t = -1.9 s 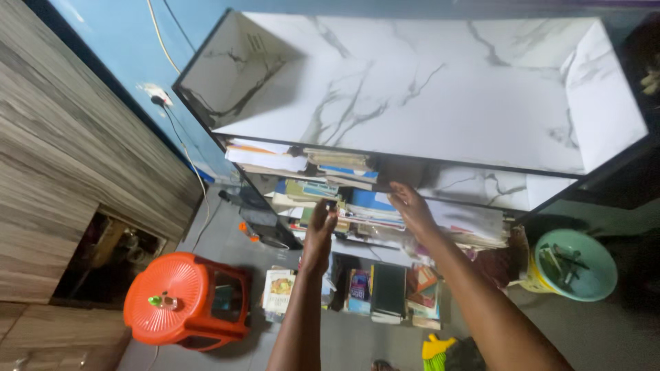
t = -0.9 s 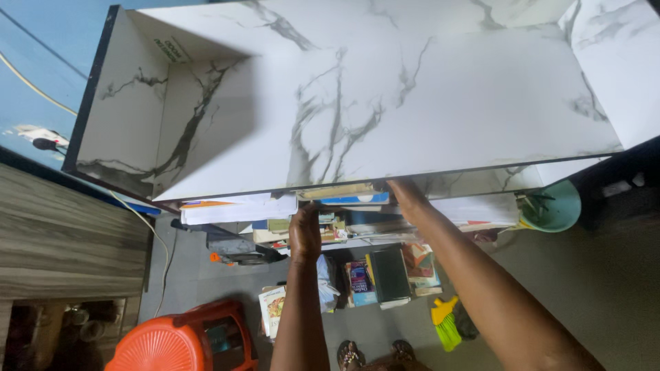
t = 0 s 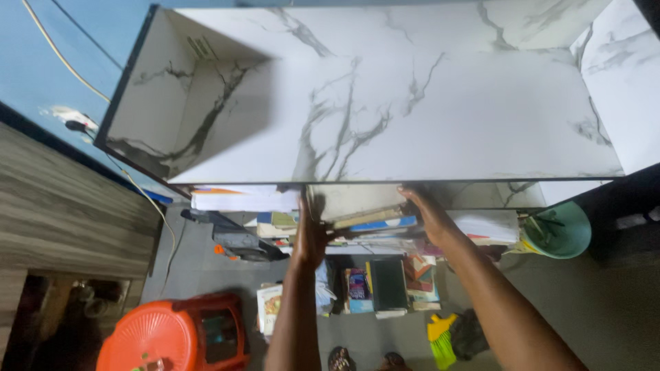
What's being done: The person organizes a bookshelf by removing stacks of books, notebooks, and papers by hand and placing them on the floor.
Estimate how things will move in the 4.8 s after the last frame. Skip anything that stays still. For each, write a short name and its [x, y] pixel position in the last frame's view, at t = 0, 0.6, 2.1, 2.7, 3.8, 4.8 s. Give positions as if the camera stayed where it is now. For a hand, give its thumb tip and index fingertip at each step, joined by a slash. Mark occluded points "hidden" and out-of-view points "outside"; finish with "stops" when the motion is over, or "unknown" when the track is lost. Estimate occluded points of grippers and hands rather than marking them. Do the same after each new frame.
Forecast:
stack of worn books with white cover: [361, 209] [368, 217] [408, 276] [443, 361] [331, 300] [321, 340]
left hand: [295, 203]/[318, 199] [331, 220]/[330, 217] [389, 299]/[366, 281] [429, 368]/[418, 364] [326, 324]/[316, 331] outside/[321, 338]
right hand: [406, 189]/[398, 191] [424, 213]/[415, 207] [464, 304]/[456, 264] [477, 360]/[471, 345] [358, 295]/[368, 280] [369, 319]/[367, 299]

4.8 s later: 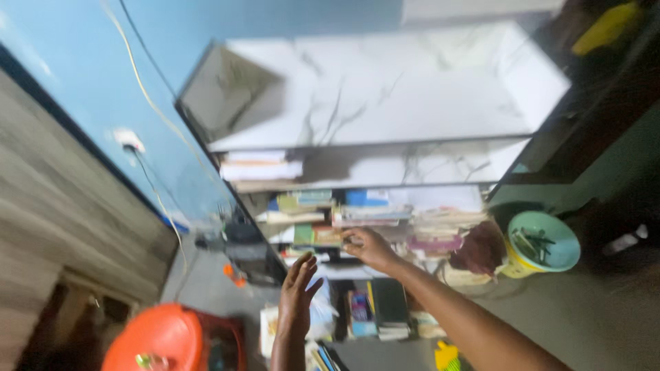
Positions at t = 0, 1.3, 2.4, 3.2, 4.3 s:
stack of papers with pink booklet: [260, 166] [260, 166] [271, 174] [281, 178] [279, 197]
left hand: [305, 265]/[309, 255] [255, 198]/[247, 191] [250, 198]/[245, 186] [219, 180]/[243, 188] [234, 206]/[256, 214]
right hand: [346, 249]/[345, 237] [324, 168]/[324, 172] [316, 169]/[312, 171] [331, 181]/[326, 183] [305, 189]/[308, 205]

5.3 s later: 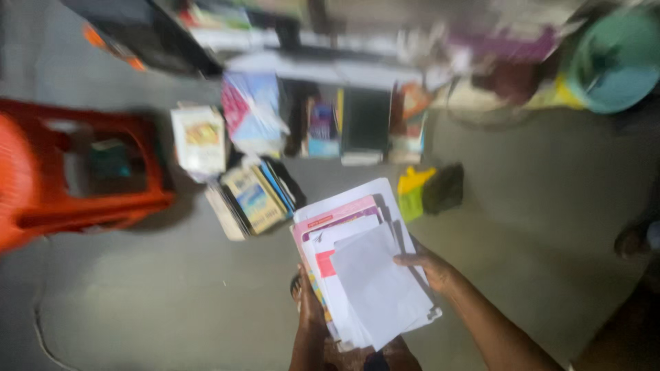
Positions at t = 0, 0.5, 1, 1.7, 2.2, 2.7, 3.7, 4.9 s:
stack of papers with pink booklet: [363, 263] [358, 216] [337, 179] [331, 243] stops
left hand: [301, 266]/[321, 257] [321, 216]/[337, 208] [321, 207]/[314, 197] [296, 309]/[298, 272] unknown
right hand: [398, 258]/[394, 232] [381, 219]/[377, 209] [351, 196]/[366, 176] [491, 232]/[486, 202] outside outside outside outside

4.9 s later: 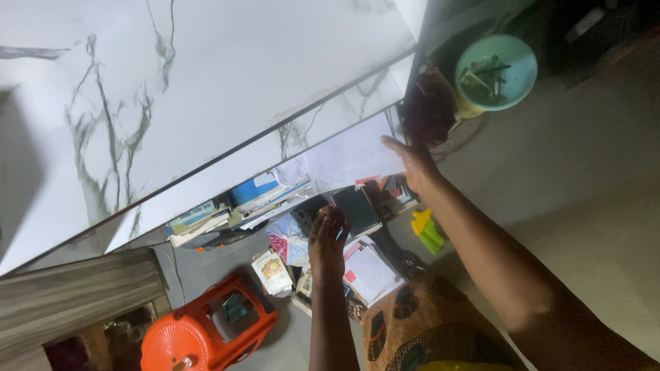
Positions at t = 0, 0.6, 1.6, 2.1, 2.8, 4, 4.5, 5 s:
bundle of white envelopes: [356, 155] [365, 219] [339, 214] [324, 211] [356, 192] [353, 143] stops
large pile of loose documents: [297, 172] [297, 172] [297, 172] [297, 172] [297, 172] [297, 172] [315, 169] [311, 168]
left hand: [326, 219]/[329, 208] [316, 226]/[312, 214] [324, 236]/[327, 232] [319, 236]/[319, 232] [349, 219]/[353, 218] [357, 178]/[358, 183] [311, 181]/[313, 169] [325, 186]/[320, 175]
right hand: [389, 145]/[396, 135] [399, 204]/[391, 176] [393, 127]/[387, 127] [391, 125]/[388, 129] [389, 115]/[386, 121] [395, 114]/[392, 114] stops

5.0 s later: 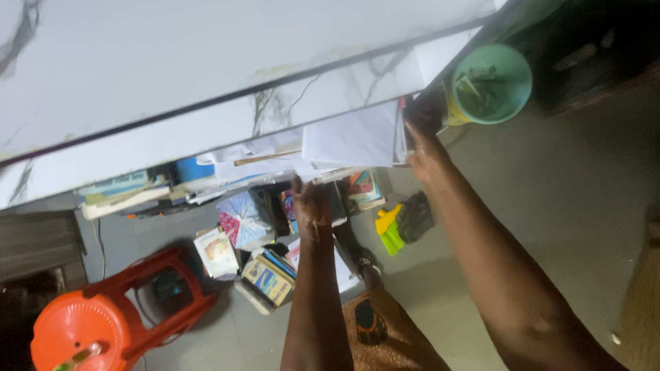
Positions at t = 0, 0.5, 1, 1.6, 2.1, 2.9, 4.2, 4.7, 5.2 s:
bundle of white envelopes: [354, 139] [381, 150] [370, 164] [370, 174] [358, 176] [365, 210] [402, 310] [434, 286] [393, 262]
large pile of loose documents: [299, 157] [306, 161] [302, 176] [298, 184] [295, 183] [306, 196] [347, 287] [393, 266] [353, 256]
left hand: [307, 182]/[304, 167] [317, 202]/[317, 202] [298, 202]/[300, 188] [269, 191]/[284, 178] [261, 193]/[277, 178] [255, 214]/[269, 195] [305, 305]/[316, 291] [341, 299]/[347, 288] [345, 297]/[349, 286]
right hand: [406, 118]/[403, 110] [428, 149]/[417, 146] [419, 121]/[409, 133] [412, 127]/[403, 131] [402, 127]/[403, 133] [407, 156]/[403, 158] [429, 260]/[425, 232] [465, 256]/[462, 240] [412, 227]/[407, 212]

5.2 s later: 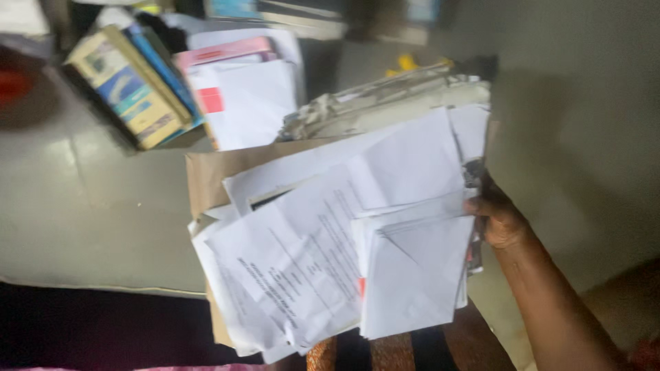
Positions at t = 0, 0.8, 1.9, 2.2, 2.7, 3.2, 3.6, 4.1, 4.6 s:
bundle of white envelopes: [415, 268] [315, 148] [310, 147] [312, 152] [255, 224] stops
large pile of loose documents: [340, 211] [245, 123] [249, 110] [253, 115] [215, 191] stops
left hand: [257, 262]/[274, 241] [204, 165]/[221, 150] [192, 174]/[197, 168] [206, 169]/[198, 161] [184, 209]/[181, 208] [52, 252]/[66, 225] unknown
right hand: [468, 206]/[469, 172] [336, 83]/[337, 72] [354, 120]/[357, 105] [346, 126]/[344, 123] [341, 139]/[352, 125] [324, 167]/[333, 108] unknown

